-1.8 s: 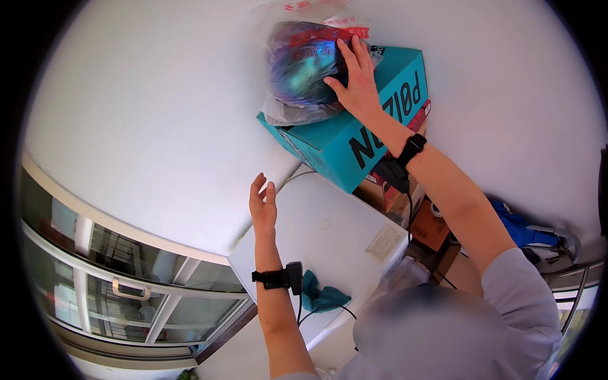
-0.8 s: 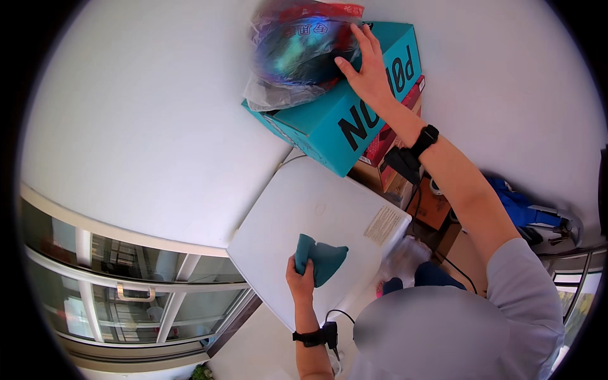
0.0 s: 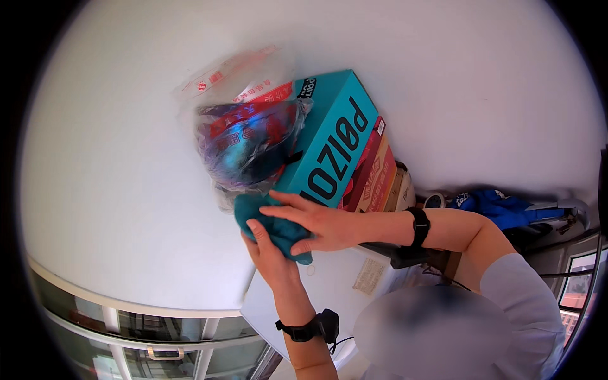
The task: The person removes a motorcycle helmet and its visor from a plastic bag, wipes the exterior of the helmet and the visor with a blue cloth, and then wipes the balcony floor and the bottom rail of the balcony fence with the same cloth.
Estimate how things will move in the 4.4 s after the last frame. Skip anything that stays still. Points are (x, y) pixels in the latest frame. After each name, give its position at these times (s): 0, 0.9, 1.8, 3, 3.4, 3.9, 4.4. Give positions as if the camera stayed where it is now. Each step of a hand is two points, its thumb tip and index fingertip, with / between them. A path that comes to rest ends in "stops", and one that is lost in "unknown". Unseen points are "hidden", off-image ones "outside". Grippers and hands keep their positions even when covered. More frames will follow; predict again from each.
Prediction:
teal cleaning cloth: (273, 226) (310, 102) (333, 118) (323, 120) (334, 110) (338, 133) (373, 206)
helmet in a clear plastic bag: (247, 138) (244, 136) (246, 137) (246, 124) (267, 111) (272, 115) (272, 115)
left hand: (252, 220)/(257, 207) (269, 198)/(238, 182) (260, 188)/(233, 184) (238, 183)/(229, 178) (236, 166)/(249, 163) (293, 226)/(251, 212) (296, 211)/(248, 210)
right hand: (295, 251)/(267, 212) (308, 95)/(303, 95) (320, 103)/(301, 89) (309, 98)/(291, 69) (325, 88)/(307, 62) (346, 105)/(335, 82) (374, 179)/(375, 159)

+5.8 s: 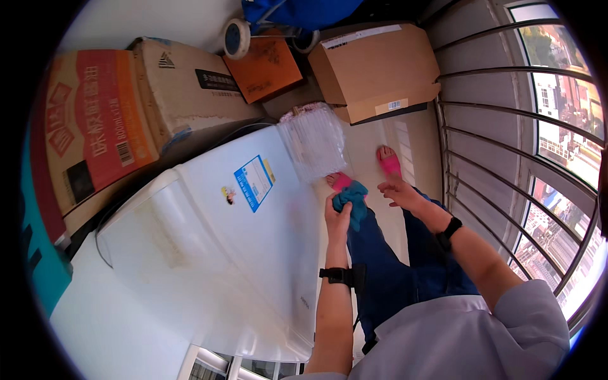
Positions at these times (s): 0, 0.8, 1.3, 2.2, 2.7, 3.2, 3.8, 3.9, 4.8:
teal cleaning cloth: (352, 201) (331, 188) (349, 196) (353, 162) (337, 139) (370, 160) (320, 197) (323, 197) hidden
flat brown cardboard box with barcode label: (375, 71) (375, 71) (375, 71) (400, 97) (399, 112) (410, 146) (391, 142) stops
bundle of clear air-column wrap and pink bag: (313, 142) (312, 139) (310, 139) (310, 139) (310, 139) (310, 139) (312, 139) (313, 138) (307, 125)
left hand: (349, 202)/(340, 192) (318, 177)/(313, 179) (340, 187)/(338, 184) (351, 148)/(332, 138) (346, 122)/(334, 112) (374, 149)/(365, 140) (307, 190)/(306, 190) (312, 186)/(307, 187) unknown
right hand: (384, 193)/(378, 188) (322, 133)/(331, 115) (374, 123)/(366, 121) (421, 149)/(413, 145) (413, 139)/(404, 132) (421, 179)/(413, 174) (343, 124)/(339, 124) (336, 118)/(333, 118) (325, 109)/(326, 113)

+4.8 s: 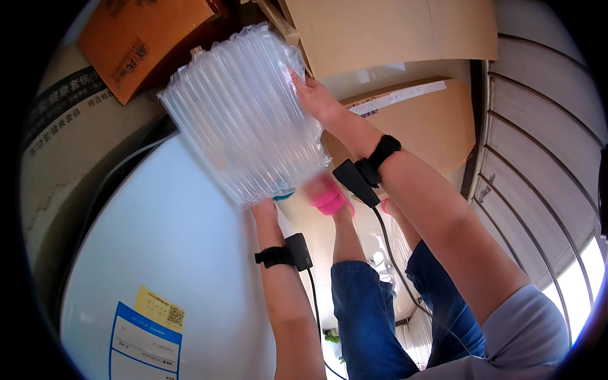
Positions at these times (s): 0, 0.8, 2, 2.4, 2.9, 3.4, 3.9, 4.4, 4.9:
teal cleaning cloth: hidden (287, 185) (295, 139) (322, 182) (336, 140) (341, 166) (363, 218) (347, 76) (388, 245)
flat brown cardboard box with barcode label: (409, 128) (409, 128) (409, 128) (409, 128) (406, 132) (408, 132) (453, 133) (451, 19) (451, 19)
bundle of clear air-column wrap and pink bag: (245, 116) (236, 101) (230, 88) stops
right hand: (283, 76)/(287, 80) (337, 124)/(331, 120) (279, 143)/(268, 156) (408, 163)/(402, 168) (439, 163)/(416, 151) (432, 154)/(414, 146) (464, 176)/(445, 165) (436, 89)/(412, 84) (396, 239)/(389, 230)

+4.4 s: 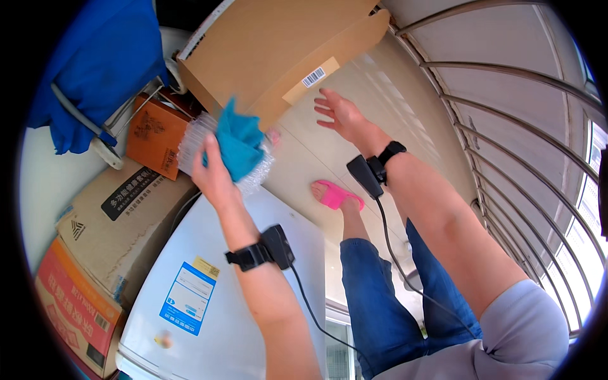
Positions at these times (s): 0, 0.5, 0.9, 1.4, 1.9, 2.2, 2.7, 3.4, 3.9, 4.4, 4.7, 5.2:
teal cleaning cloth: (237, 142) (361, 217) (356, 220) (359, 229) (368, 179) (390, 169) (394, 174) (392, 171) (391, 182) (407, 204) (386, 198) (330, 173)
left hand: (210, 137)/(212, 136) (357, 215)/(351, 208) (360, 227)/(354, 222) (367, 241)/(358, 228) (379, 189)/(371, 181) (398, 177)/(394, 170) (396, 188)/(393, 181) (390, 180)/(391, 175) (388, 195)/(389, 188) (414, 222)/(405, 204) (382, 213)/(378, 202) (330, 184)/(308, 185)
right hand: (327, 92)/(320, 95) (367, 211)/(364, 206) (369, 219)/(369, 213) (389, 236)/(386, 232) (429, 192)/(425, 191) (424, 175)/(419, 177) (408, 184)/(407, 183) (402, 184)/(400, 174) (404, 188)/(406, 181) (417, 211)/(415, 203) (404, 202)/(400, 195) (415, 146)/(418, 135)

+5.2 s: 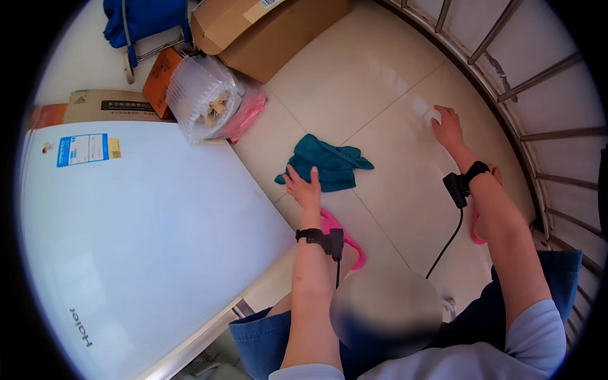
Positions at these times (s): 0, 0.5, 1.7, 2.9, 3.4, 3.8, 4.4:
teal cleaning cloth: (324, 163) (272, 145) (358, 28) (330, 81) (389, 97) (384, 94) (385, 93)
left hand: (316, 168)/(289, 166) (291, 127)/(267, 133) (380, 24)/(368, 9) (341, 89)/(343, 74) (388, 110)/(399, 100) (383, 7)/outside (394, 102)/(396, 79)
right hand: (433, 121)/(434, 106) (435, 97)/(441, 81) (431, 107)/(440, 88) stops

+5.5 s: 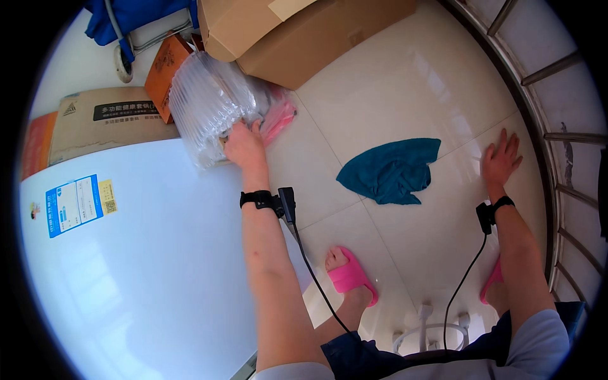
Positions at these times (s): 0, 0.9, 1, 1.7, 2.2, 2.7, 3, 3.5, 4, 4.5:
teal cleaning cloth: (391, 171) (391, 171) (404, 172) (411, 205) (434, 129) (299, 154) (271, 145) (241, 111) (264, 96) (255, 108)
bundle of clear air-column wrap and pink bag: (223, 107) (296, 185) (297, 185) (339, 140) (440, 41) (434, 52) stops
left hand: (255, 124)/(244, 124) (381, 237)/(363, 222) (389, 254)/(372, 247) (305, 155)/(265, 159) (397, 58)/(356, 59) (309, 164)/(293, 165) (297, 143)/(270, 146) (255, 111)/(240, 109) (280, 100)/(269, 88) (277, 114)/(270, 100)
right hand: (494, 144)/(506, 128) (448, 155)/(453, 128) (412, 179)/(406, 150) (425, 213)/(425, 201) (445, 144)/(449, 133) (356, 125)/(349, 104) (372, 112)/(366, 88) (376, 117)/(368, 92) stops

